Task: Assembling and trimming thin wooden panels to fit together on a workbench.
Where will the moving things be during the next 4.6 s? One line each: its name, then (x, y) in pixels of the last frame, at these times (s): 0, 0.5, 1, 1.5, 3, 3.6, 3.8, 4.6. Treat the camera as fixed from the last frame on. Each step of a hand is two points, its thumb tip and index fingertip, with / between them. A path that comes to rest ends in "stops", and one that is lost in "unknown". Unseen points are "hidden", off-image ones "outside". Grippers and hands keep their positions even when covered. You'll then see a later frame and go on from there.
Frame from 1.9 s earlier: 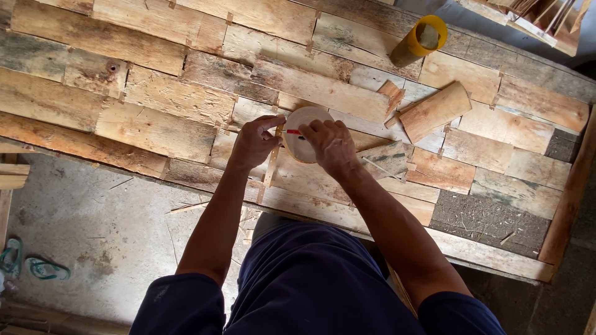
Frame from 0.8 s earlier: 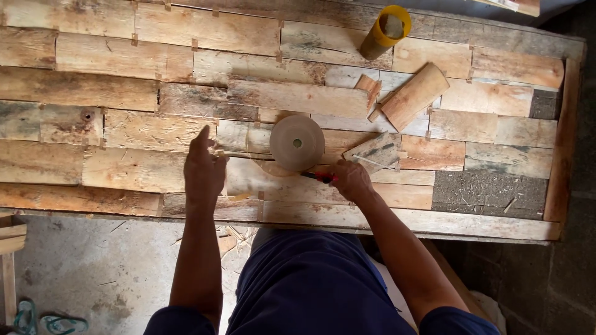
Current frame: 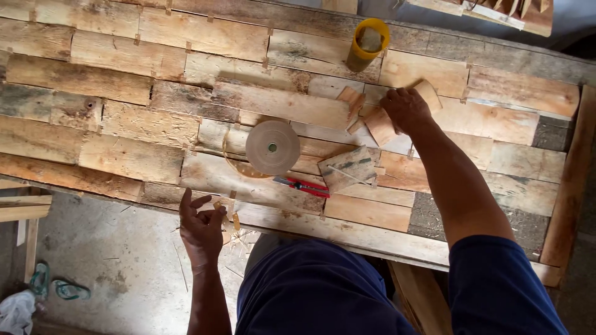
strip of perforated paper tape: (229, 213) (233, 220) (228, 217) (219, 220) (204, 221) (227, 208) (246, 173) (264, 232)
wide curved veneer piece: (400, 114) (413, 110) outside outside outside hidden hidden hidden
long pale veneer strip: (281, 103) (281, 103) (281, 103) (281, 103) (281, 103) (281, 103) (281, 103) (265, 106)
left hand: (223, 208)/(189, 188) (232, 214)/(200, 194) (226, 209)/(196, 189) (211, 209)/(184, 196) (197, 212)/(170, 203) (214, 187)/(204, 176) (245, 172)/(240, 161) (251, 217)/(249, 208)
right hand: (398, 128)/(384, 103) (410, 105)/(406, 108) outside outside outside (292, 14)/(284, 12) (281, 152)/(275, 145) (319, 129)/(314, 109)

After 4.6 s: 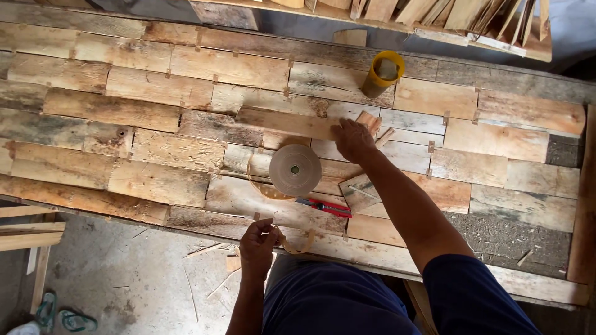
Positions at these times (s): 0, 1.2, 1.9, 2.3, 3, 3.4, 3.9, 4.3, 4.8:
strip of perforated paper tape: (289, 245) (340, 237) (326, 238) (316, 252) (339, 194) (358, 157) (384, 75) (381, 74) (374, 73)
long pale veneer strip: (289, 124) (323, 190) (274, 185) stops
small reddish veneer offcut: (369, 124) (369, 124) (371, 134) (350, 143) (338, 143) stops
narrow wooden offcut stick: (384, 139) (384, 139) (392, 140) (398, 140) (402, 151) stops
left hand: (276, 230)/(273, 221) (332, 220)/(331, 215) (324, 229)/(323, 225) (303, 234)/(302, 230) (325, 182)/(324, 180) (345, 140)/(344, 139) (364, 59)/(358, 54) (379, 74)/(345, 83) (394, 81)/(350, 90)
right hand: (339, 144)/(334, 126) (365, 210)/(358, 201) (368, 160)/(387, 130) (348, 164)/(363, 125) (361, 180)/(349, 178) (372, 166)/(370, 169) (409, 87)/(410, 94) (403, 81)/(405, 88) (400, 82)/(404, 89)

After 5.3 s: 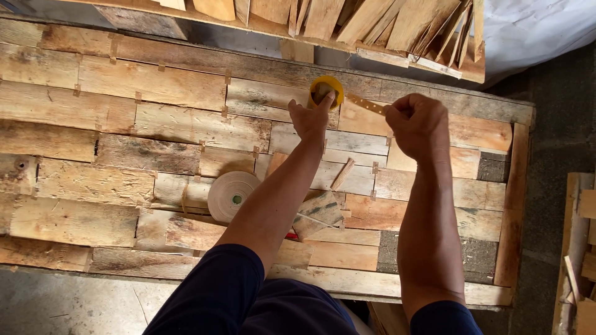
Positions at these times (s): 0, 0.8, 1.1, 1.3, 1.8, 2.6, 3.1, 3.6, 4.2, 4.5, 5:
strip of perforated paper tape: (359, 100) (315, 90) (315, 90) (348, 104) (358, 80) (333, 92) (315, 93) (288, 84) (322, 70) (336, 71) (318, 85)
left hand: (332, 94)/(292, 101) (336, 94)/(296, 100) (331, 91)/(296, 103) (332, 91)/(296, 105) (320, 86)/(291, 101) (315, 86)/(311, 94) (307, 87)/(308, 94) (268, 71)/(268, 80) (312, 61)/(311, 67) (314, 71)/(310, 76) (307, 83)/(307, 91)
right hand: (390, 109)/(392, 112) (338, 96)/(342, 105) (344, 100)/(346, 106) (370, 108)/(372, 112) (372, 81)/(375, 87) (355, 91)/(364, 84) (318, 121)/(317, 85) (318, 121)/(319, 86) (326, 97)/(363, 42) (358, 92)/(384, 41) (331, 121)/(335, 77)

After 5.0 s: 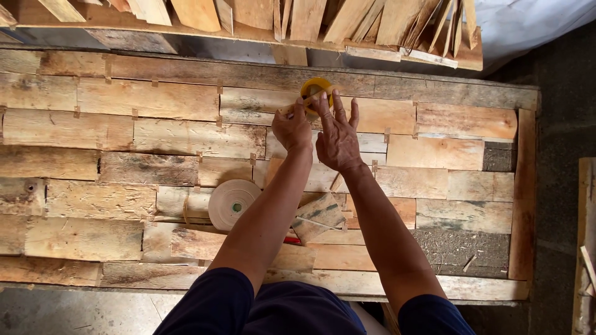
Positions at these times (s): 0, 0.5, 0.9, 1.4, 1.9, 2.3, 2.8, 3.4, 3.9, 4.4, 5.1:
roll of brown paper tape: (236, 207) (236, 207) (236, 207) (236, 207) (236, 207) (236, 207) (236, 207) (230, 210) (231, 207) (227, 179) (174, 151)
strip of perforated paper tape: (309, 100) (305, 102) (284, 105) (200, 166) (163, 234) (137, 255) (117, 271) (95, 284) (70, 300) (56, 299) (42, 330)
small reddish veneer offcut: (274, 171) (274, 171) (274, 171) (274, 171) (274, 171) (271, 181) (318, 177) (334, 179) stops
left hand: (299, 97)/(300, 105) (296, 99)/(297, 105) (263, 103)/(264, 108) (183, 165)/(180, 170) (164, 230)/(149, 235) (160, 266)/(143, 263) (132, 281)/(123, 278) (111, 292)/(103, 291) (86, 308)/(78, 306) (72, 309)/(64, 307) outside
right hand: (325, 133)/(325, 92) (329, 131)/(321, 91) (330, 133)/(322, 91) (331, 131)/(320, 95) (308, 185)/(310, 154) (275, 199)/(273, 157) (304, 198)/(328, 158) (241, 237)/(213, 212) (240, 237)/(203, 231) (232, 206)/(198, 207) (170, 181)/(126, 171)

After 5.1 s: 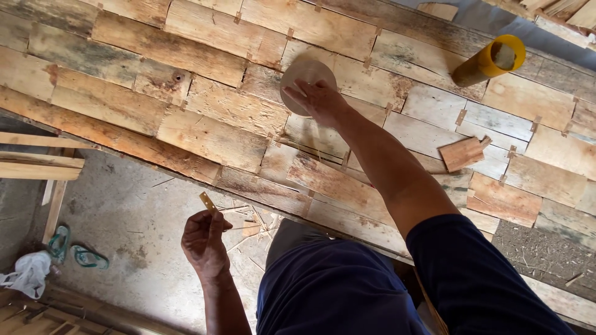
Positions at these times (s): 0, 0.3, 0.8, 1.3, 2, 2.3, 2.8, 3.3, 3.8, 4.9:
red utility knife: (386, 198) (386, 198) (386, 198) (382, 205) (389, 217) (390, 218) (395, 223) (400, 228) (450, 211) (422, 113)
roll of brown paper tape: (308, 87) (300, 87) (310, 108) stops
strip of perforated paper tape: (208, 202) (224, 181) (267, 156) (319, 192) (372, 244) (382, 270) (399, 252) (402, 201) (402, 189) (410, 171)
long pale veneer strip: (343, 189) (343, 189) (343, 189) (343, 189) (348, 213) (344, 209) (350, 214) (358, 215) (355, 205) (355, 205)
left hand: (219, 214)/(214, 211) (233, 196)/(225, 190) (270, 168)/(267, 164) (319, 207)/(317, 203) (374, 262)/(370, 255) (384, 285)/(380, 278) (400, 262)/(397, 254) (405, 199)/(404, 197) (402, 152)/(401, 153) (411, 139)/(409, 144)
right hand: (313, 111)/(285, 88) (314, 116)/(302, 96) (412, 206)/(412, 196) (402, 216)/(402, 206) (408, 229)/(409, 221) (407, 224)/(406, 219) (407, 230)/(408, 224) (419, 239)/(412, 221) (479, 226)/(475, 217) (419, 134)/(428, 128)

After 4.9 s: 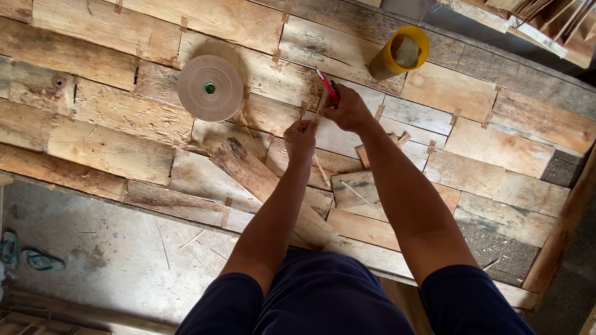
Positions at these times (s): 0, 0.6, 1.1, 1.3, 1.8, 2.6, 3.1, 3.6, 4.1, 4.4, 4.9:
red utility knife: (329, 87) (318, 85) (322, 83) (325, 80) (324, 80) (319, 87) (334, 101) (338, 118) stops
right hand: (321, 113)/(331, 104) (324, 100)/(329, 87) (322, 96)/(327, 84) (321, 102)/(332, 91) (321, 103)/(330, 92) (317, 107)/(330, 90) (335, 110)/(339, 95) (347, 127)/(347, 113) stops

